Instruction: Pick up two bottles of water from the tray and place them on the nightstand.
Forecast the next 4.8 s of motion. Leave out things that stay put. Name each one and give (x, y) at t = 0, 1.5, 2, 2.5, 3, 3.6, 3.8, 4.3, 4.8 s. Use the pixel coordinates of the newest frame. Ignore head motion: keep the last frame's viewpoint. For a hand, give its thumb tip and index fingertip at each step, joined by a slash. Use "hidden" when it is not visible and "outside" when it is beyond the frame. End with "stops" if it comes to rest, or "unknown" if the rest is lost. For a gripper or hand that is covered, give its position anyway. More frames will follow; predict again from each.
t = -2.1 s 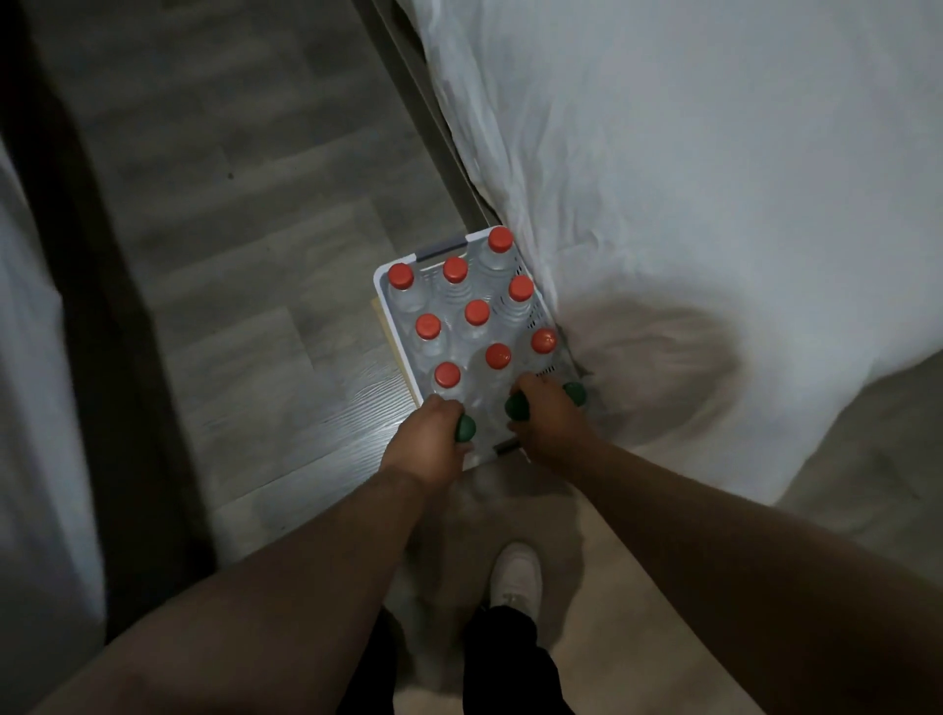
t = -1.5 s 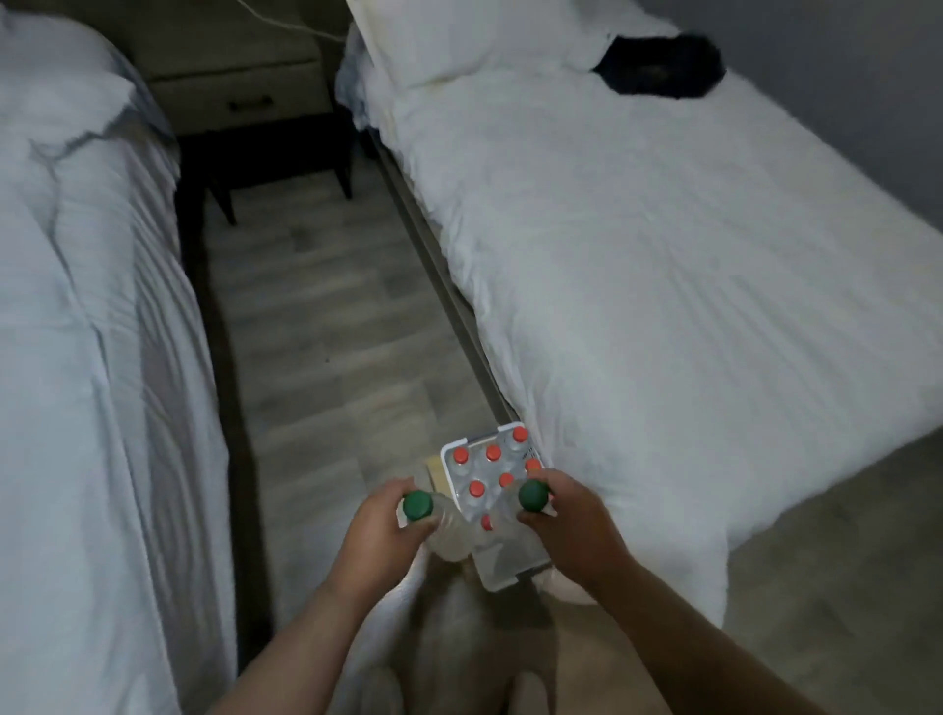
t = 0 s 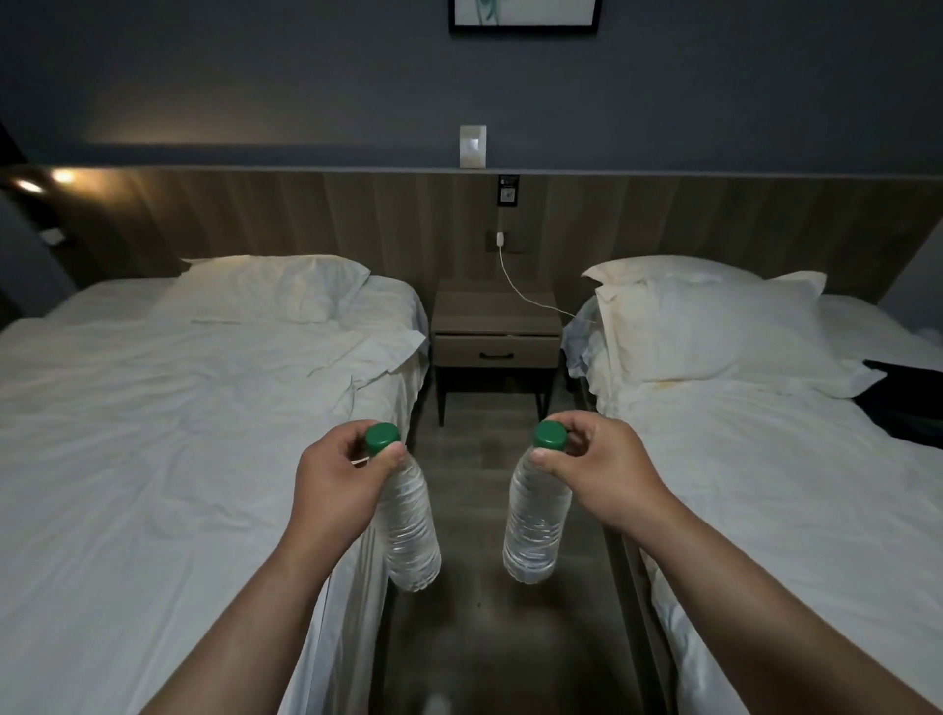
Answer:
green-capped clear water bottle: (404, 513) (466, 250) (452, 250) (459, 276) (456, 290) (454, 283) stops
green-capped clear water bottle: (538, 506) (515, 241) (491, 244) (488, 271) (488, 280) (476, 270) stops
left hand: (399, 445)/(397, 432) (466, 226)/(464, 221) (457, 236)/(454, 230) (464, 264)/(457, 265) (466, 282)/(451, 274) (464, 275)/(456, 267) (464, 273)/(455, 263) (445, 246)/(442, 250) (432, 225)/(434, 227)
right hand: (530, 455)/(533, 433) (513, 228)/(515, 220) (492, 234)/(495, 233) (486, 266)/(489, 264) (487, 284)/(481, 271) (471, 271)/(477, 263) (470, 271)/(478, 264) (486, 252)/(486, 252) (494, 233)/(492, 231)

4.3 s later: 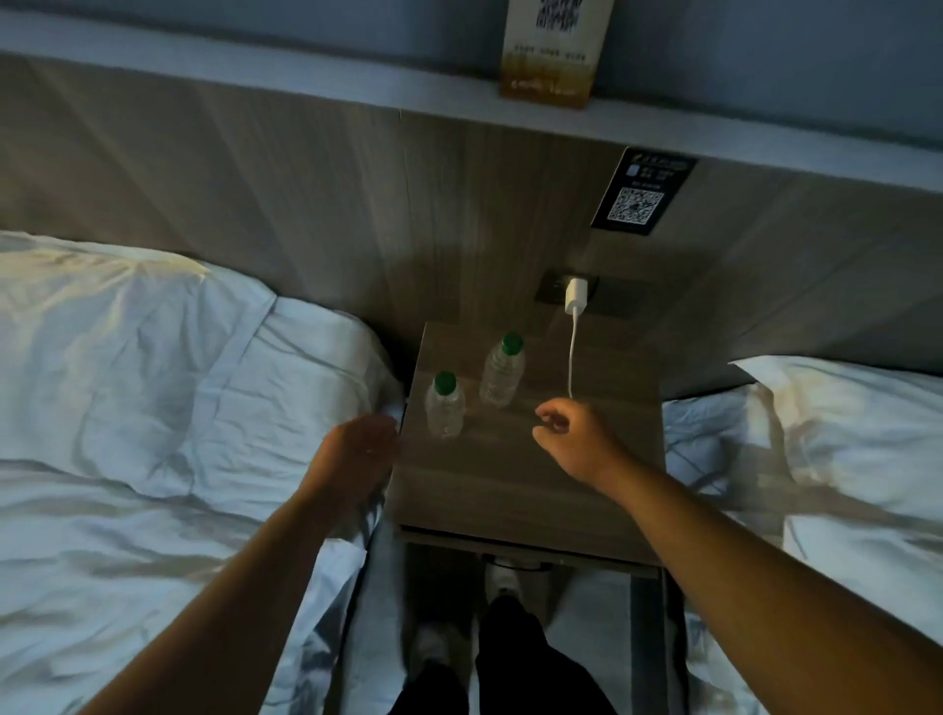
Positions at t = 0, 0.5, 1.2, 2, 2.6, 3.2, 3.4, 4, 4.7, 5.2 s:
left hand: (411, 444)/(401, 455) (319, 584)/(340, 541) outside unknown
right hand: (534, 431)/(535, 414) (587, 629)/(579, 599) outside unknown

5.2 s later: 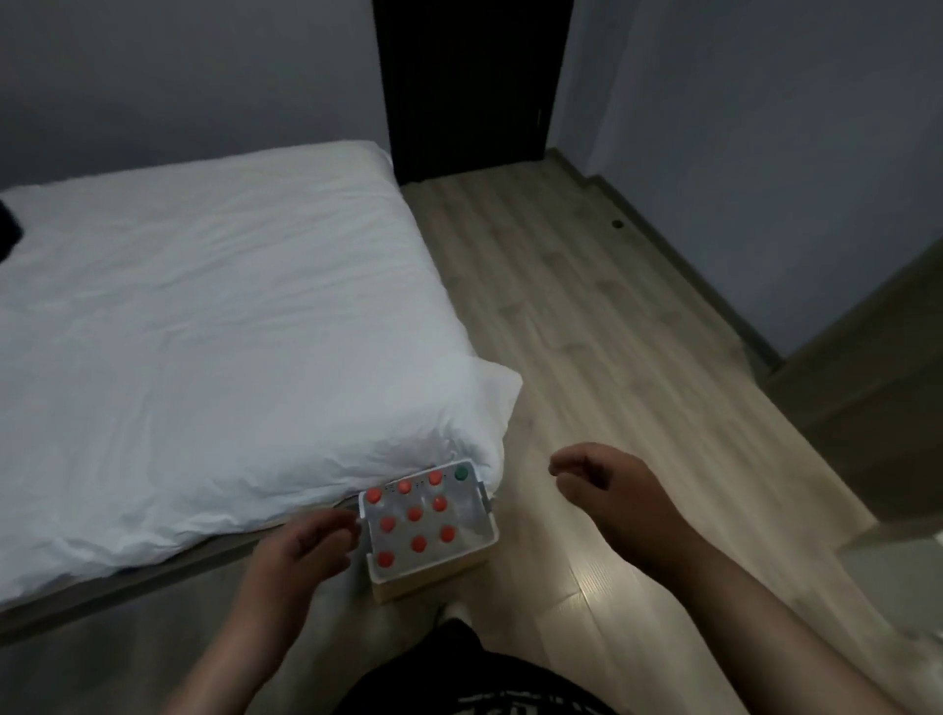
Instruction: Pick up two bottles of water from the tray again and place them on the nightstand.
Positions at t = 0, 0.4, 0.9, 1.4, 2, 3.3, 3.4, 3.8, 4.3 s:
green-capped clear water bottle: (461, 481) (461, 481) (461, 481) (461, 481) (470, 477) outside outside outside outside
red-capped clear water bottle: (448, 537) (448, 537) (448, 537) (448, 537) (459, 528) outside outside outside hidden
left hand: (353, 539)/(370, 514) (407, 447)/(409, 437) (482, 523)/(483, 516) (480, 526)/(457, 524) (460, 524)/(454, 525) outside outside outside unknown
right hand: (563, 481)/(551, 468) (582, 462)/(571, 453) (540, 401)/(530, 402) (484, 471)/(467, 465) (469, 481)/(463, 473) outside outside outside outside

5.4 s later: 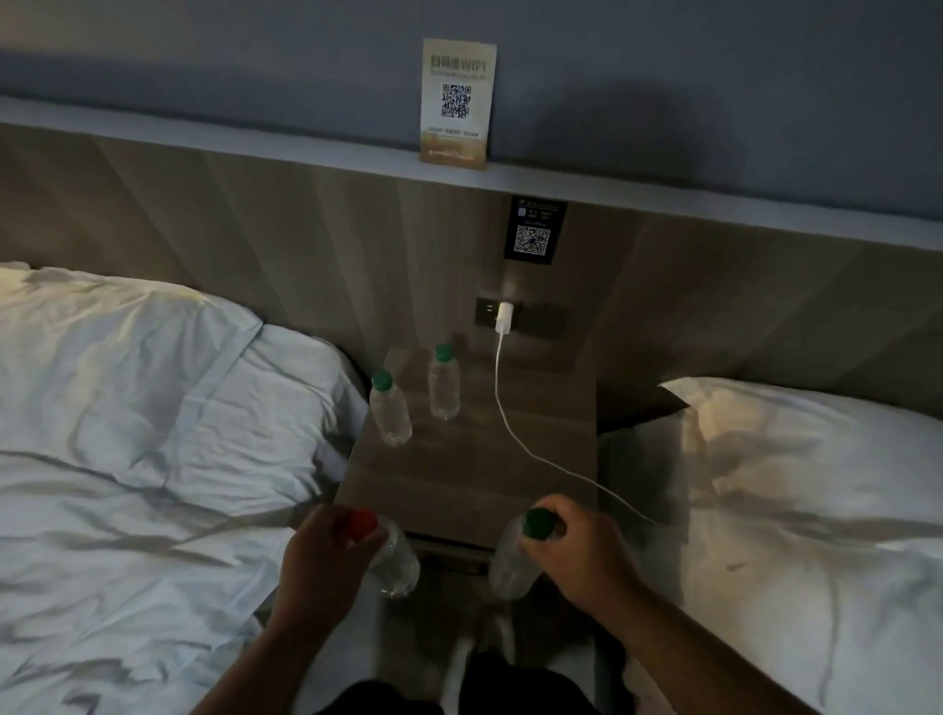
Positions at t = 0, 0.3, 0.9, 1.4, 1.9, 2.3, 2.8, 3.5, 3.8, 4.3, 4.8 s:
green-capped clear water bottle: (520, 554) (505, 455) (487, 427) (485, 412) (487, 415) (487, 415) (487, 415) hidden hidden hidden hidden
red-capped clear water bottle: (386, 554) (424, 465) (430, 434) (433, 421) (433, 426) (433, 426) (433, 426) hidden hidden hidden hidden
left hand: (384, 536)/(361, 528) (432, 456)/(415, 450) (440, 427)/(428, 412) (433, 416)/(425, 398) (391, 497)/(387, 488) (275, 635)/(271, 636) outside unknown
right hand: (516, 541)/(526, 517) (498, 445)/(507, 432) (485, 419)/(487, 397) (481, 403)/(488, 384) (490, 461)/(486, 452) (432, 536)/(421, 532) outside outside outside unknown

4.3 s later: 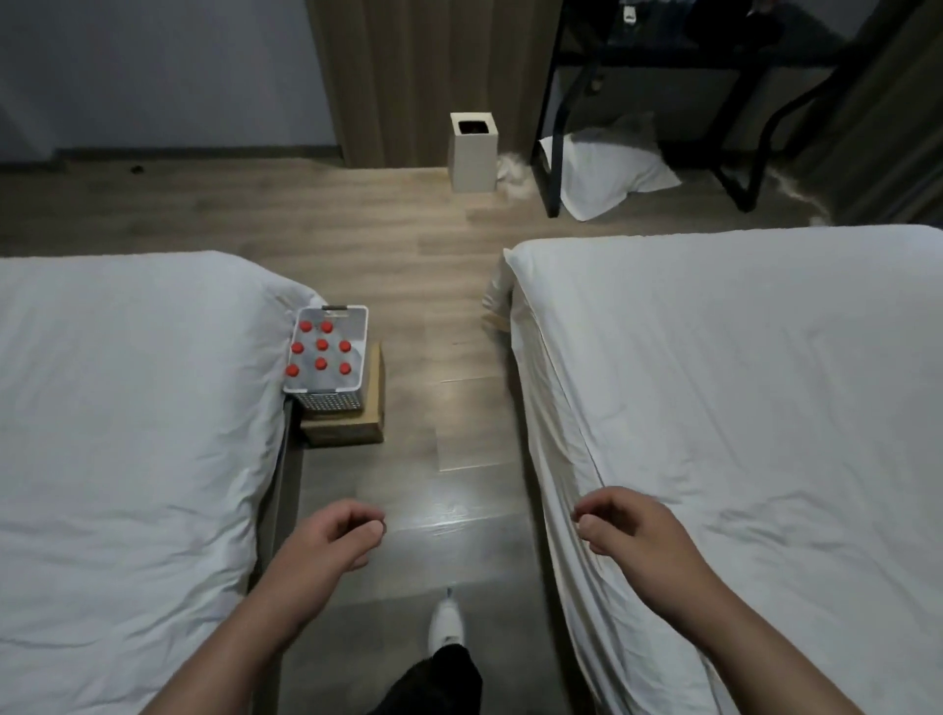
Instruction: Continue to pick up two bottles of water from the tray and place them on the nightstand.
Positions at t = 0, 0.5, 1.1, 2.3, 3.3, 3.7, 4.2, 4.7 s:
red-capped clear water bottle: (329, 333) (329, 333) (329, 333) (329, 333) (329, 333) (329, 333) (333, 332) (339, 349)
red-capped clear water bottle: (308, 333) (308, 333) (308, 333) (308, 333) (308, 333) (308, 333) (313, 333) (316, 352)
left hand: (384, 533)/(390, 523) (461, 307)/(464, 308) (358, 203)/(361, 208) (286, 91)/(286, 105) (354, 150)/(353, 150) (316, 202)/(317, 203) (322, 305)/(318, 314) (330, 323)/(329, 342)
right hand: (580, 523)/(574, 517) (594, 357)/(590, 347) (449, 181)/(445, 176) (308, 74)/(305, 79) (314, 111)/(313, 114) (287, 175)/(286, 172) (314, 306)/(310, 313) (324, 332)/(313, 342)

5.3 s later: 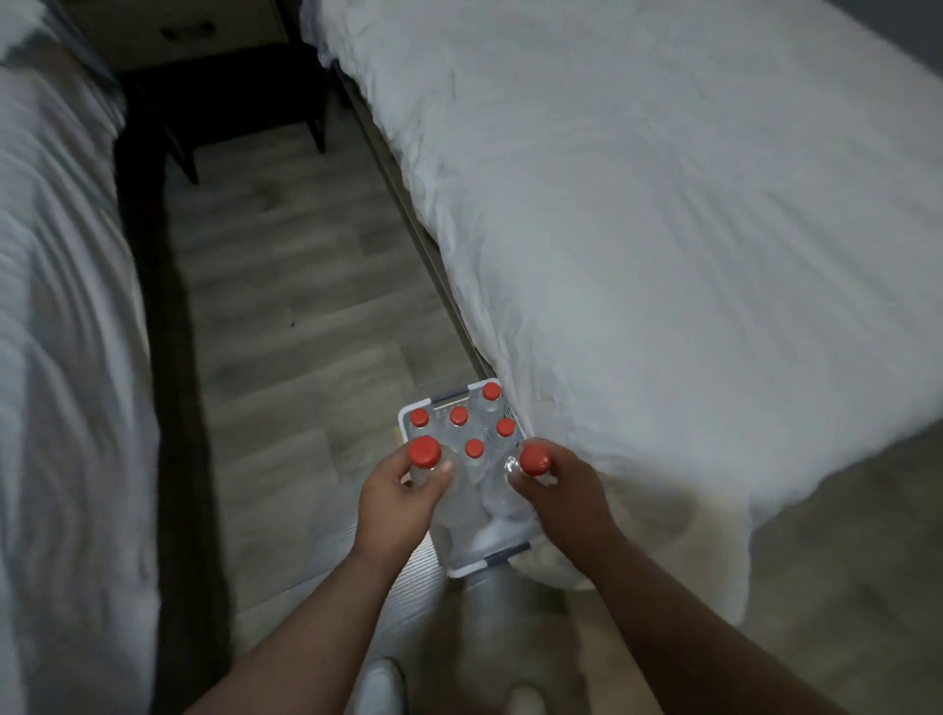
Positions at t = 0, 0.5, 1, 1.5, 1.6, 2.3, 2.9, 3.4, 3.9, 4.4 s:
red-capped clear water bottle: (438, 481) (265, 541) hidden hidden hidden outside outside outside outside outside
red-capped clear water bottle: (519, 481) (658, 559) hidden hidden hidden outside outside outside outside outside
left hand: (453, 466)/(452, 453) (266, 466)/(260, 428) unknown
right hand: (510, 475)/(518, 465) (643, 480)/(688, 424) unknown

